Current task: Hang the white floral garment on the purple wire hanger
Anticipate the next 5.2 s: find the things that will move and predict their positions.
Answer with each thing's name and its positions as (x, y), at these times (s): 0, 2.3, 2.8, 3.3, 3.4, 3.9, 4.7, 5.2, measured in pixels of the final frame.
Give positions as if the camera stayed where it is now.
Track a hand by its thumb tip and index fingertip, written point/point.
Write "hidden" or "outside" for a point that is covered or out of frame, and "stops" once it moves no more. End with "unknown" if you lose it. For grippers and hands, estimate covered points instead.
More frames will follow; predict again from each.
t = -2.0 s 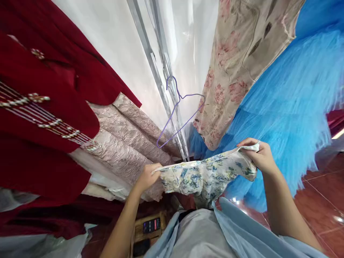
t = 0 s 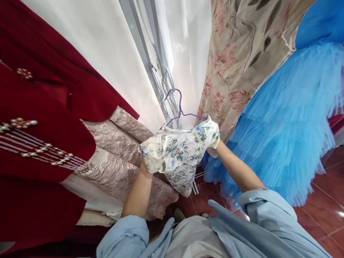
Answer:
white floral garment: hidden (193, 157) (178, 162) (179, 168) (177, 168) (178, 156) (185, 154) (184, 156)
purple wire hanger: (183, 120) hidden (170, 129) stops

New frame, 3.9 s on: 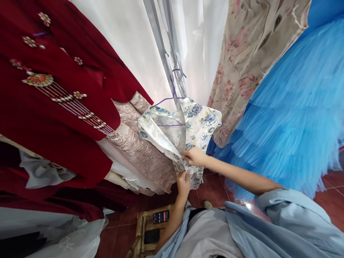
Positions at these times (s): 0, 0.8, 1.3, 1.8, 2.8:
white floral garment: (183, 138) (188, 135) (185, 131) (194, 136) (182, 140)
left hand: (186, 171)/(188, 176) (196, 171)/(193, 177) (184, 146)/(188, 146) (186, 109)/(186, 114) (148, 115)/(152, 125)
right hand: (183, 161)/(187, 164) (179, 93)/(183, 97) (182, 111)/(184, 117) (184, 112)/(189, 119) (182, 159)/(183, 151)

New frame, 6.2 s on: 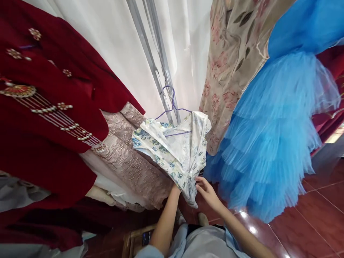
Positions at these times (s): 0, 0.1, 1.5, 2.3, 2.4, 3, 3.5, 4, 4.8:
white floral garment: (177, 152) (177, 150) (175, 150) (177, 150) (176, 148) (180, 140) (179, 142) (176, 152) (196, 147)
right hand: (196, 186)/(194, 180) (191, 177)/(190, 175) (180, 165)/(181, 171) (175, 119)/(177, 126) (175, 118)/(178, 126) (179, 161)/(182, 166) (173, 169)/(176, 174) (173, 168)/(175, 172) (209, 152)/(204, 151)

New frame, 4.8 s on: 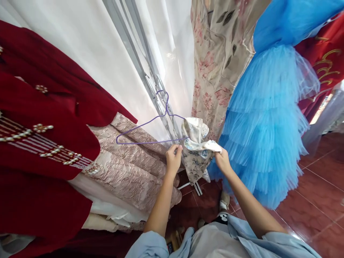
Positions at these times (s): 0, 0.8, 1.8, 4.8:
white floral garment: (198, 149) (200, 169) (177, 147) (181, 155)
left hand: (182, 147)/(184, 150) (177, 170)/(177, 171) (130, 146)/(133, 142) unknown
right hand: (212, 152)/(207, 151) (194, 114)/(195, 119) (194, 124)/(195, 124) (188, 161)/(189, 159)

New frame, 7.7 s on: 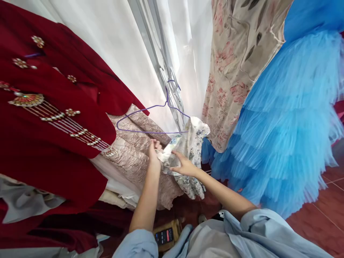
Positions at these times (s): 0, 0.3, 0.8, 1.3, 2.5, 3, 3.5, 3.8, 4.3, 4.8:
white floral garment: (188, 154) (200, 186) (197, 161) (167, 146) hidden hidden (183, 149) (185, 148) (188, 148) (178, 147)
purple wire hanger: (162, 117) (162, 117) (162, 117) (162, 117) hidden hidden (175, 115) stops
right hand: (172, 168)/(172, 158) (200, 177)/(204, 176) (194, 113)/(196, 115) (197, 115)/(197, 116) (197, 223)/(181, 221) (200, 197)/(193, 196) (192, 166)/(190, 164) (185, 175)/(191, 183) (190, 172)/(194, 176) (171, 116)/(176, 124)

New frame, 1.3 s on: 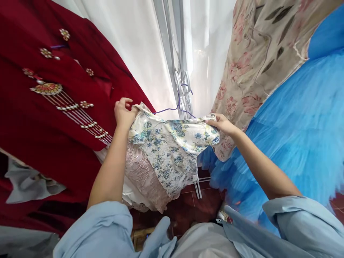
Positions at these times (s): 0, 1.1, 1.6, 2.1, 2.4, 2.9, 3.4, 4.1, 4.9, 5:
white floral garment: (171, 149) hidden hidden (185, 153) (188, 152) (190, 153) (181, 151) (194, 154) (185, 148) (178, 150)
purple wire hanger: (177, 113) hidden hidden (188, 122) stops
right hand: (205, 122)/(205, 122) (194, 234)/(177, 229) (199, 206)/(191, 204) (193, 171)/(191, 169) (185, 180)/(190, 189) (190, 178)/(193, 183) (180, 120)/(183, 129) (185, 124)/(188, 131) (190, 172)/(190, 174) (190, 171)/(189, 170)

